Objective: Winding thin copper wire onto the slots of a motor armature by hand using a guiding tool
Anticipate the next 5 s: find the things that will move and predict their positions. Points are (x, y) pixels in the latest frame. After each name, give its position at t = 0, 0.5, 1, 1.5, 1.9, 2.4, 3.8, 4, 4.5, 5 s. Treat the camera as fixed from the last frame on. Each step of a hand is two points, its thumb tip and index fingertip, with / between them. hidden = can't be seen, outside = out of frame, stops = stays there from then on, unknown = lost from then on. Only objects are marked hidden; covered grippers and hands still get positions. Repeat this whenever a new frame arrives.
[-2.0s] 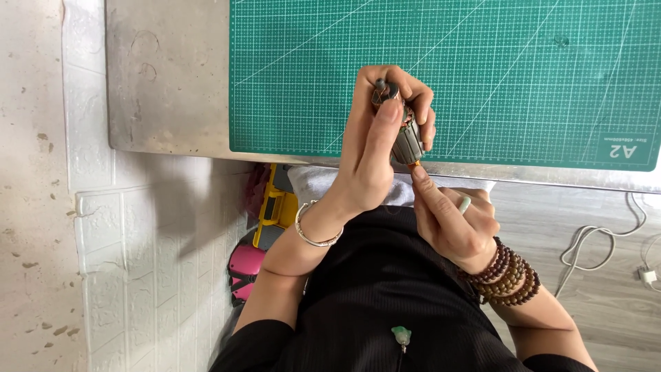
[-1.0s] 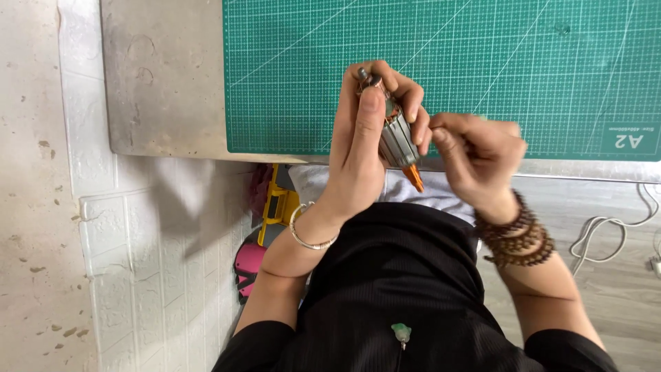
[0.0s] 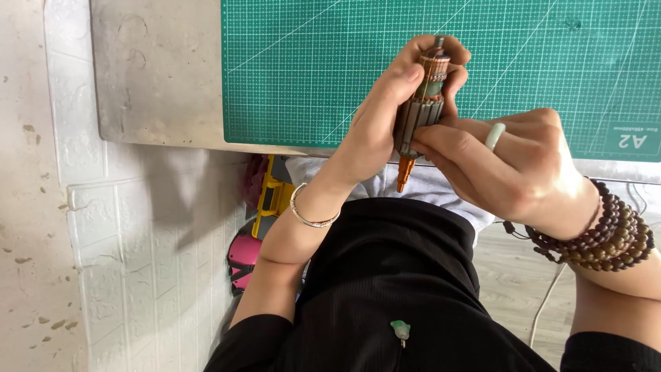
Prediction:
motor armature with copper windings: (421, 116) (420, 116) (433, 111) (437, 141) (436, 147) (434, 147) (417, 157) (417, 144) (424, 130) (426, 142)
left hand: (420, 67)/(463, 62) (417, 69)/(464, 56) (445, 140)/(463, 28) (432, 185)/(473, 68) (427, 184)/(472, 84) (434, 184)/(476, 87) (441, 164)/(457, 149) (433, 149)/(455, 131) (431, 134)/(456, 114) (429, 136)/(462, 121)
right hand: (418, 144)/(431, 132) (421, 141)/(432, 121) (455, 107)/(461, 106) (474, 119)/(487, 115) (481, 105)/(505, 107) (500, 102)/(518, 107) (469, 127)/(482, 129) (478, 121)/(481, 129) (451, 147)/(449, 141) (444, 149)/(446, 140)

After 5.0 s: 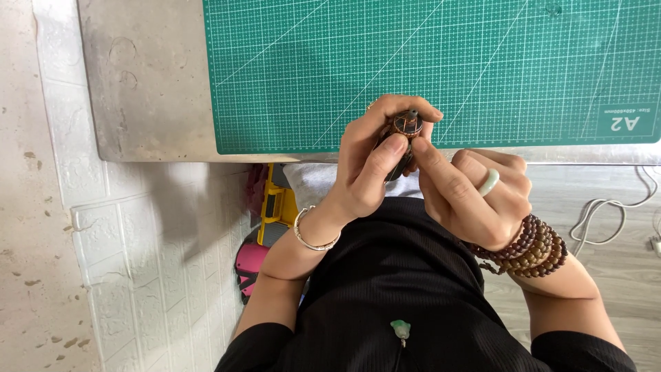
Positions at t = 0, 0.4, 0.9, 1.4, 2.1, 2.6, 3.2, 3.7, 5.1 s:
motor armature with copper windings: (402, 143) (404, 147) (406, 144) (407, 145) (399, 133) (390, 126) (374, 119) (375, 125) (363, 131)
left hand: (402, 137)/(436, 119) (397, 131)/(435, 118) (404, 133)/(436, 116) (405, 137)/(437, 123) (399, 117)/(424, 105) (383, 101)/(412, 79) (351, 85)/(362, 78) (361, 90)/(364, 86) (342, 102)/(338, 91)
right hand: (425, 147)/(424, 138) (435, 150)/(429, 141) (437, 149)/(427, 142) (440, 151)/(435, 145) (427, 155)/(410, 147) (420, 170)/(397, 149) (399, 159)/(405, 143) (417, 158)/(410, 144) (417, 170)/(423, 196)

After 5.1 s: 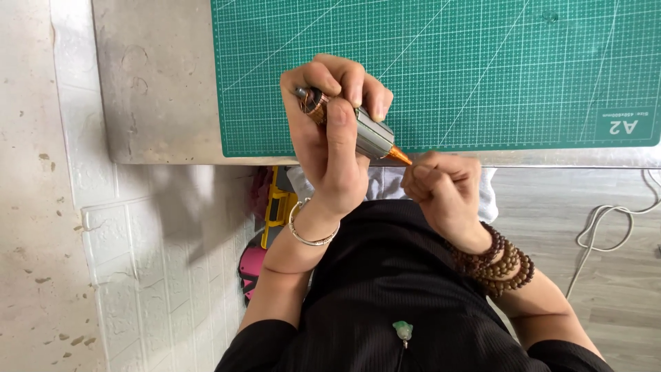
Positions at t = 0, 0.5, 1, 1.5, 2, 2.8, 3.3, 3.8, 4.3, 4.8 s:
motor armature with copper windings: (362, 131) (381, 143) (381, 112) (387, 102) (398, 109) (409, 130) (402, 132) (398, 132) (398, 133) (385, 144)
left hand: (341, 103)/(338, 93) (363, 104)/(365, 100) (391, 78)/(391, 63) (368, 92)/(390, 38) (408, 157)/(394, 63) (409, 166)/(418, 88) (392, 159)/(419, 93) (401, 147)/(420, 98) (402, 148)/(420, 99) (385, 159)/(402, 108)
right hand: (417, 172)/(423, 198) (378, 156)/(394, 182) (397, 149)/(395, 161) (386, 149)/(383, 155) (395, 151)/(390, 159) (416, 156)/(420, 139) (436, 111)/(452, 126) (438, 122)/(452, 122) (427, 112)/(458, 121) (560, 70)/(572, 57)

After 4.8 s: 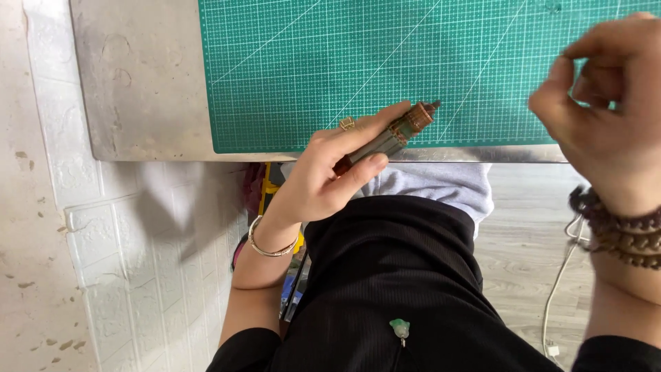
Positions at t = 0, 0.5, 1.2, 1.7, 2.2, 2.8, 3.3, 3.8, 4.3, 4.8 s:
motor armature with copper windings: (384, 144) (390, 155) (397, 157) (395, 166) (391, 165) (394, 148) (405, 127) (403, 106) (387, 25) outside
left hand: (385, 159)/(402, 105) (397, 178)/(404, 107) (399, 179)/(400, 122) (399, 185)/(408, 128) (393, 181)/(422, 128) (392, 133)/(417, 124) (402, 114)/(429, 90) (403, 85)/(431, 62) outside outside
right hand: (563, 65)/(577, 52) (497, 195)/(489, 133) (416, 180)/(429, 168) (458, 138)/(465, 136) (459, 133)/(461, 139) (435, 123)/(437, 132) (443, 116)/(428, 126) (425, 98)/(420, 113) (409, 30)/(403, 56) (381, 23)/(374, 10)

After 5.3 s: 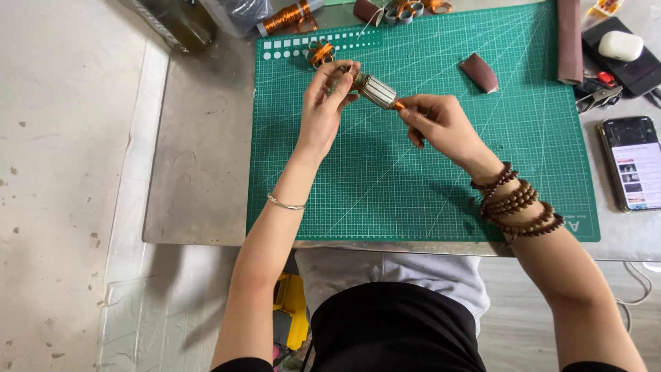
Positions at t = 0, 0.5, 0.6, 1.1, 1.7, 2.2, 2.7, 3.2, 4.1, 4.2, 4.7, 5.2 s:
motor armature with copper windings: (376, 91) (381, 110) (385, 108) stops
white earbuds case: (620, 45) (620, 45) (620, 45) (617, 45) (549, 14) (547, 14) (547, 14) (547, 14) (547, 14) (547, 14) hidden hidden
black smartphone with dark screen: (623, 58) (623, 58) (623, 58) (623, 58) (623, 58) (619, 53) (629, 34) (643, 34) (591, 29) (584, 29) (584, 29) hidden
left hand: (348, 77)/(353, 67) (366, 101)/(364, 92) (369, 101)/(368, 94) (369, 107)/(372, 99) stops
right hand: (400, 112)/(391, 111) (406, 124)/(405, 120) (411, 121)/(411, 115) (611, 58)/(619, 28) (564, 20)/outside (608, 67)/(634, 34) (615, 62)/outside (622, 58)/outside unknown

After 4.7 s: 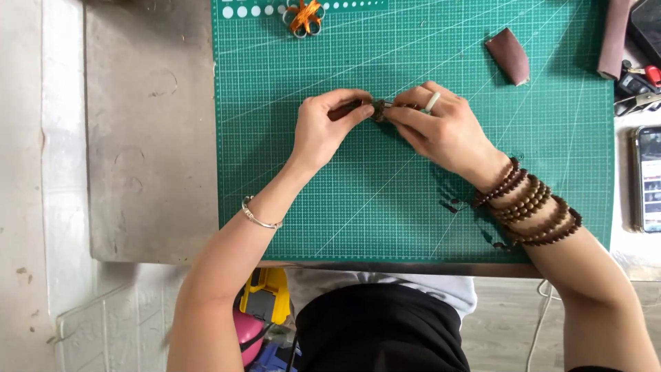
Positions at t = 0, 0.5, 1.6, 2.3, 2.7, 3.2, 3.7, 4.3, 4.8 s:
left hand: (375, 109)/(372, 94) (375, 109)/(374, 95) (372, 106)/(373, 95) (370, 108)/(372, 98) (371, 106)/(374, 97) (372, 107)/(373, 98) (371, 106)/(374, 99) (372, 112)/(375, 104) (376, 118)/(377, 108)
right hand: (392, 115)/(390, 114) (393, 116)/(392, 116) (426, 122)/(428, 107) (422, 116)/(423, 102) (426, 116)/(423, 100) (422, 116)/(419, 97) (420, 117)/(417, 94) (412, 121)/(410, 93) (383, 113)/(388, 109)

